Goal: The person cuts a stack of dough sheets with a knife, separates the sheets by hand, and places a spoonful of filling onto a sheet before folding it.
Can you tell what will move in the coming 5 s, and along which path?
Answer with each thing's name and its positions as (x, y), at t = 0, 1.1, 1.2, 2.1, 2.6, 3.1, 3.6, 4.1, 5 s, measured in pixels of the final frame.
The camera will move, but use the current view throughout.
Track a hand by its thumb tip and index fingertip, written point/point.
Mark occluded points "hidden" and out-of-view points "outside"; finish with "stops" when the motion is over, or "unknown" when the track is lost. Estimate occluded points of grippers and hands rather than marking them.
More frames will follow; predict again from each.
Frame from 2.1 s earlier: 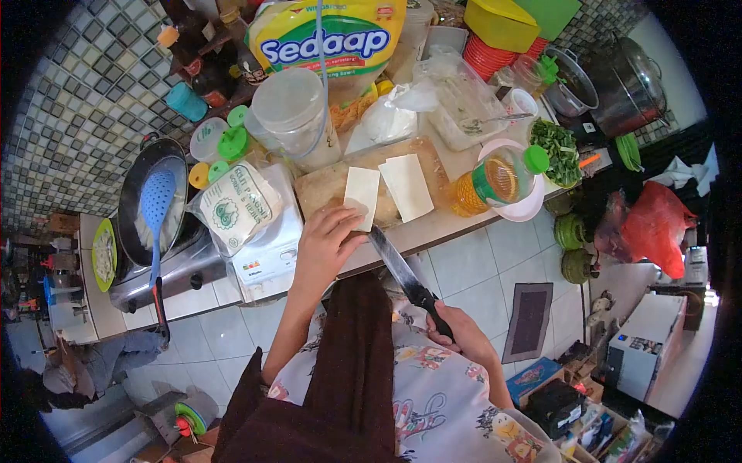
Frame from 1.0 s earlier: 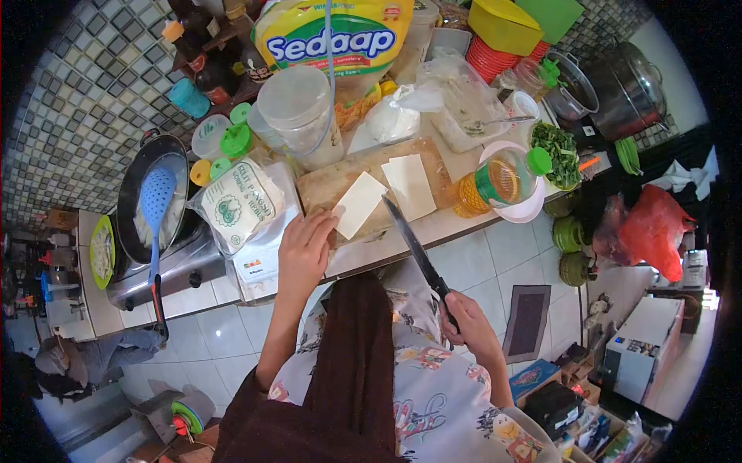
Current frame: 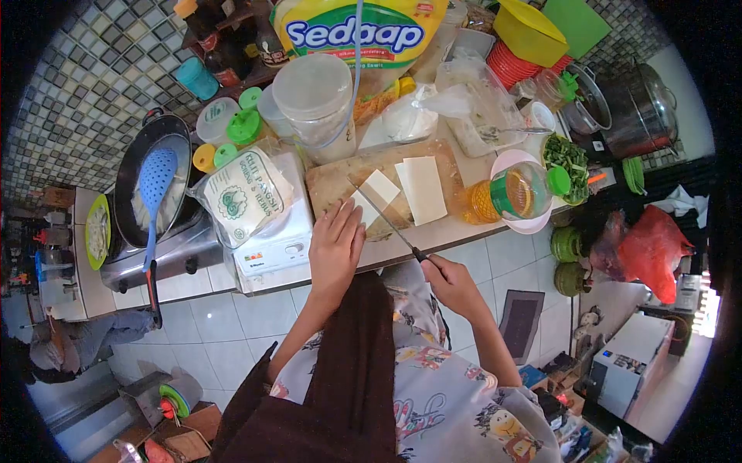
black-handled kitchen knife: (397, 231) (394, 229) (393, 229) (394, 230) (394, 230) (392, 227) (384, 220) (414, 248) (445, 224)
left hand: (360, 228)/(359, 210) (351, 227)/(347, 207) (362, 227)/(356, 203) (367, 223)/(361, 200) (369, 224)/(362, 201) (368, 224)/(361, 201) (369, 224)/(362, 203) (370, 222)/(354, 196) (357, 189)/(353, 174)
right hand: (426, 263)/(433, 276) (426, 260)/(431, 273) (426, 259)/(431, 272) (424, 262)/(427, 269) (424, 261)/(429, 272) (421, 257)/(424, 267) (417, 253)/(423, 266) (449, 285)/(456, 299) (465, 276)/(462, 302)

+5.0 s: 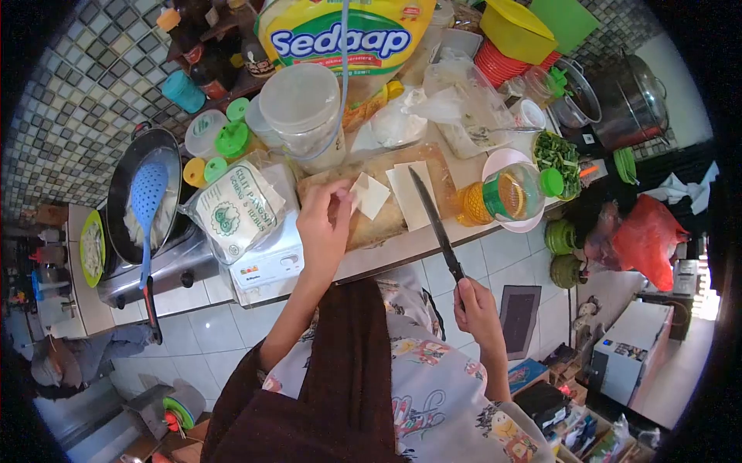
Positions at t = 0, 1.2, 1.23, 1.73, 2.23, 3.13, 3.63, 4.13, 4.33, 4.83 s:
black-handled kitchen knife: (438, 229) (436, 217) (437, 217) (447, 215) (448, 215) (449, 215) (452, 216) (451, 217) (454, 212) (434, 208)
stack of dough sheets: (369, 194) (366, 163) (367, 162) (358, 164) stops
stack of dough sheets: (412, 194) (412, 194) (412, 194) (421, 200) (416, 199) (419, 204) (420, 205) (418, 203) (405, 209) (365, 213)
left hand: (349, 200)/(344, 184) (374, 193)/(375, 167) (377, 192)/(378, 165) (408, 182)/(408, 162) (399, 173)/(401, 167) (414, 196)/(423, 179) (414, 196)/(420, 180) (412, 195)/(410, 185) (402, 201)/(397, 194) (353, 225)/(344, 198)
right hand: (461, 280)/(459, 305) (450, 269)/(448, 290) (451, 269)/(449, 290) (460, 266)/(453, 290) unknown

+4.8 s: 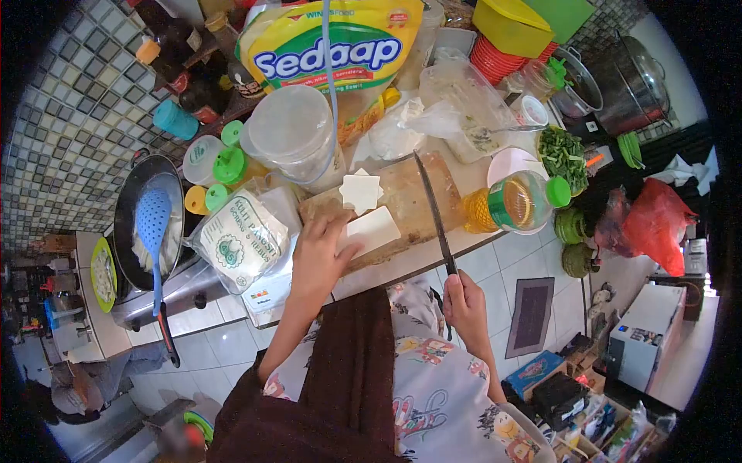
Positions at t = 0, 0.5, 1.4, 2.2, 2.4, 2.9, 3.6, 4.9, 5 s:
black-handled kitchen knife: (438, 222) (402, 253) (390, 267) (387, 268) (383, 268) (385, 268) (390, 277) (392, 278) (395, 283)
left hand: (357, 245)/(346, 218) (358, 262)/(347, 225) (339, 252)/(329, 226) (355, 262)/(347, 237) (355, 261)/(347, 235) (356, 261)/(347, 233) (354, 260)/(347, 230) stops
right hand: (453, 274)/(450, 296) (427, 302)/(434, 312) (411, 310)/(420, 317) (408, 314)/(414, 318) (405, 314)/(413, 319) (405, 314)/(414, 320) (406, 317)/(414, 315) (414, 324)/(423, 327) (420, 331)/(428, 332)

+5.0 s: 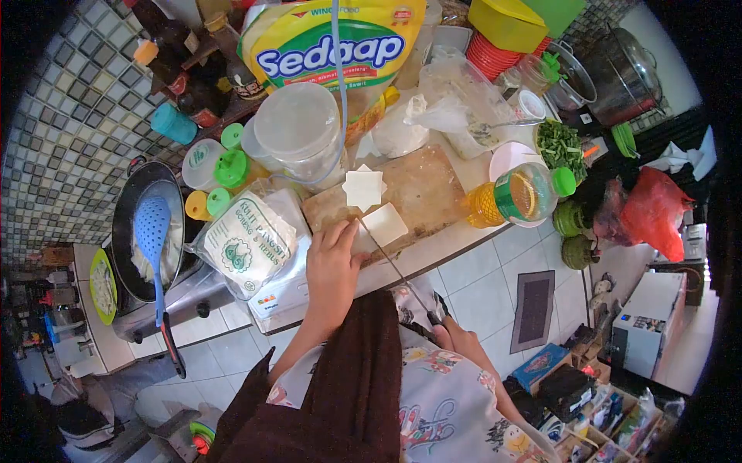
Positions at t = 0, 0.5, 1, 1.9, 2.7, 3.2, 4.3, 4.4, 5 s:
black-handled kitchen knife: (405, 281) (416, 280) (439, 223) (419, 185) stops
stack of dough sheets: (373, 230) (382, 222) (393, 212) stops
single square dough sheet: hidden hidden hidden (368, 247) (374, 237) (365, 230) (367, 218) stops
metal spoon: (504, 124) (504, 124) (504, 124) (504, 124) (504, 124) (504, 124) (498, 111) (494, 111) (489, 115)
left hand: (360, 258)/(355, 224) (364, 259)/(356, 219) (367, 252)/(362, 213) (346, 233)/(352, 233) (372, 242)/(366, 219) (359, 225)/(345, 231) (347, 199)/(362, 213) stops
right hand: (434, 328)/(441, 329) (446, 328)/(450, 332) (457, 271)/(467, 276) (384, 236)/(391, 226) (392, 233)/(395, 226) (609, 136)/(599, 133) (524, 91)/(515, 95) (521, 91)/(511, 95) (530, 99)/(517, 101)

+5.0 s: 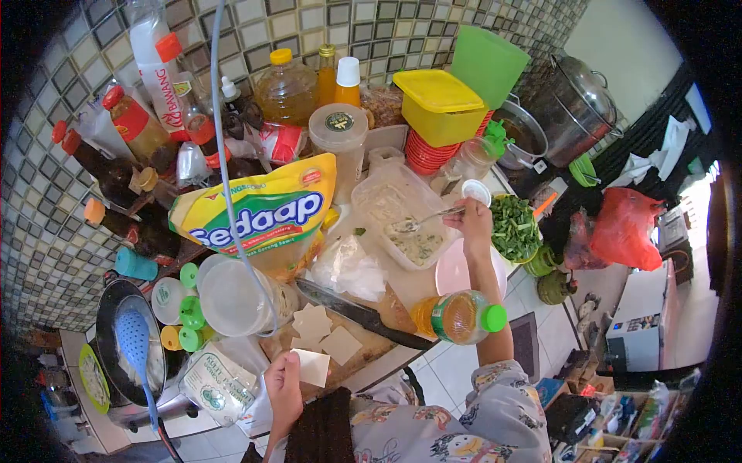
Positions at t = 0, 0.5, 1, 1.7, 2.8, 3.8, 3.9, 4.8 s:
single square dough sheet: (310, 367) (324, 360) (312, 385) (305, 383) (307, 382) stops
metal spoon: (430, 218) (486, 222) (387, 385) (361, 427) (378, 426) (467, 240) (456, 233) hidden
left hand: (290, 355)/(307, 359) (306, 368)/(316, 350) (303, 403)/(310, 372) (298, 402)/(304, 369) (301, 401)/(305, 369) (276, 381)/(300, 359) (273, 380)/(302, 359) (284, 378)/(304, 359)
right hand: (469, 199)/(456, 203) (544, 211)/(530, 211) (468, 423)/(439, 398) outside outside (520, 238)/(505, 232) (495, 232)/(485, 230) (343, 399)/(328, 398)

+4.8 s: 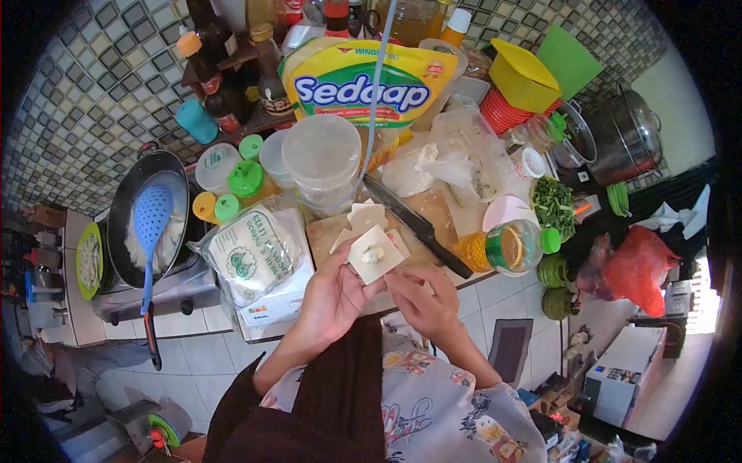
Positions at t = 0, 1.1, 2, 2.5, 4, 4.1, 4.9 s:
left hand: (347, 246)/(372, 234) (378, 270)/(371, 250) (363, 254)/(363, 243) (372, 257)/(369, 246) (373, 263)/(383, 252) (375, 264)/(383, 253) (358, 257)/(362, 250)
right hand: (397, 290)/(391, 277) (395, 273)/(413, 266) (448, 309)/(460, 309) (448, 319)/(456, 321) (392, 263)/(397, 254) (392, 263)/(395, 256) (398, 262)/(402, 258)

